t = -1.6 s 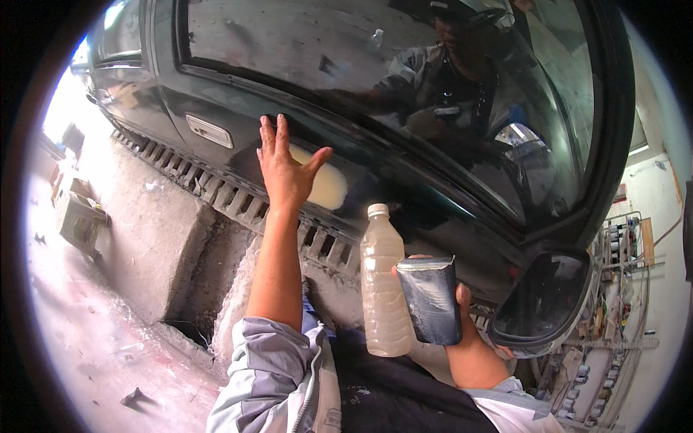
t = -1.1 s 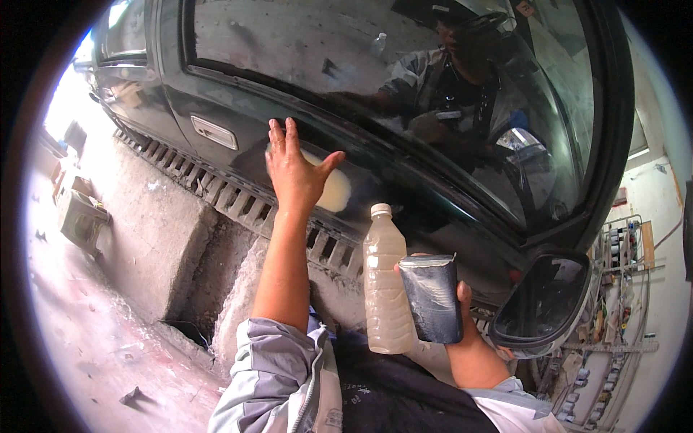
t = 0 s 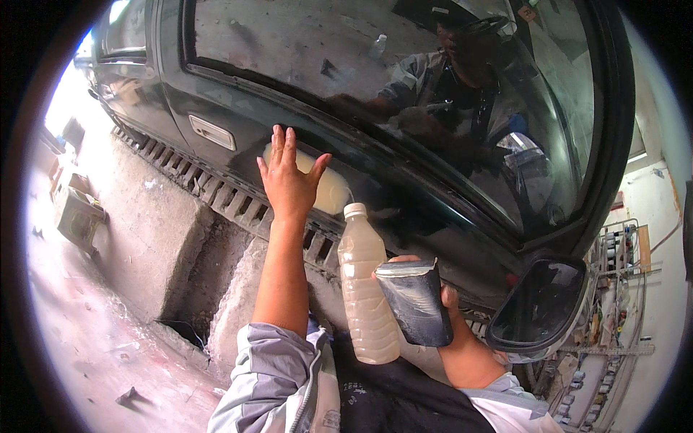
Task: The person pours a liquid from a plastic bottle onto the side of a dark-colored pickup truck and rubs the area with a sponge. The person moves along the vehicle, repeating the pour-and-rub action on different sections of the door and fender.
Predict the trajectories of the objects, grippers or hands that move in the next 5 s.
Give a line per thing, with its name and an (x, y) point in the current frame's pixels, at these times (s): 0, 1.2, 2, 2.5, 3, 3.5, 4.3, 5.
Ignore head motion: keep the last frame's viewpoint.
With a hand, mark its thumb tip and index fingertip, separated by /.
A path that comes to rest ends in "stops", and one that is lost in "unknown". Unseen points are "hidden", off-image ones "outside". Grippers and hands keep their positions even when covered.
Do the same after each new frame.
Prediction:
plastic bottle of cloudy liquid: (366, 284) (369, 282) (340, 266) (263, 292) (198, 313) (104, 290) (118, 330) (147, 352)
dark sandpaper-wrapped sanding sponge: (415, 302) (419, 302) (395, 287) (318, 316) (239, 339) (117, 286) (168, 224) (177, 226)
left hand: (333, 161)/(291, 128) (367, 160)/(322, 140) (370, 225)/(369, 195) (311, 245)/(338, 244) (213, 316)/(223, 262) (115, 295)/(111, 280) (126, 326)/(117, 332) (152, 346)/(143, 354)
right hand: (450, 292)/(390, 262) (454, 295)/(395, 259) (407, 270)/(368, 236) unknown

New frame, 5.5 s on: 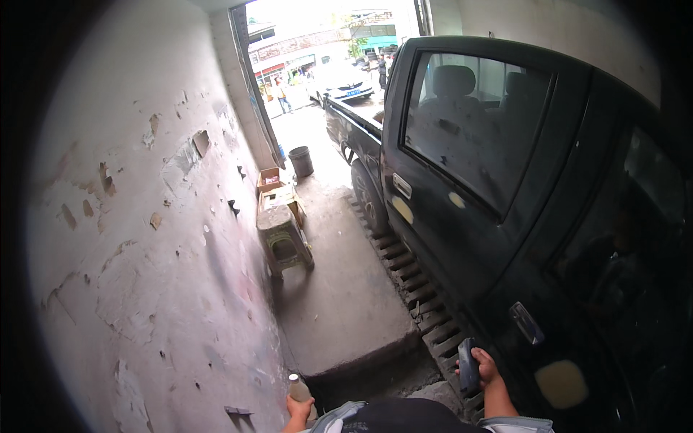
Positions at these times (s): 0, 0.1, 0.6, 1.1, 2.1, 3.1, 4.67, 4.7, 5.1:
plastic bottle of cloudy liquid: (300, 396) (299, 394) (292, 355) (275, 272) (268, 220) (267, 231) hidden hidden hidden
dark sandpaper-wrapped sanding sponge: (468, 365) (463, 359) (418, 310) (371, 244) (347, 181) (322, 158) (300, 132) (300, 136) (296, 146)
left hand: (314, 400)/(293, 394) (313, 398)/(292, 392) (305, 358)/(288, 356) (284, 276)/(272, 273) (275, 220)/(264, 222) (285, 226)/(283, 230) (301, 133)/(298, 135) (301, 134)/(297, 137) (297, 145)/(291, 148)
right hand: (474, 349)/(468, 349) (469, 344)/(463, 344) (418, 296)/(414, 297) (370, 231)/(368, 237) (343, 174)/(344, 179) (317, 156)/(319, 160) (300, 125)/(303, 130) (302, 127)/(305, 131) (317, 129)/(320, 132)

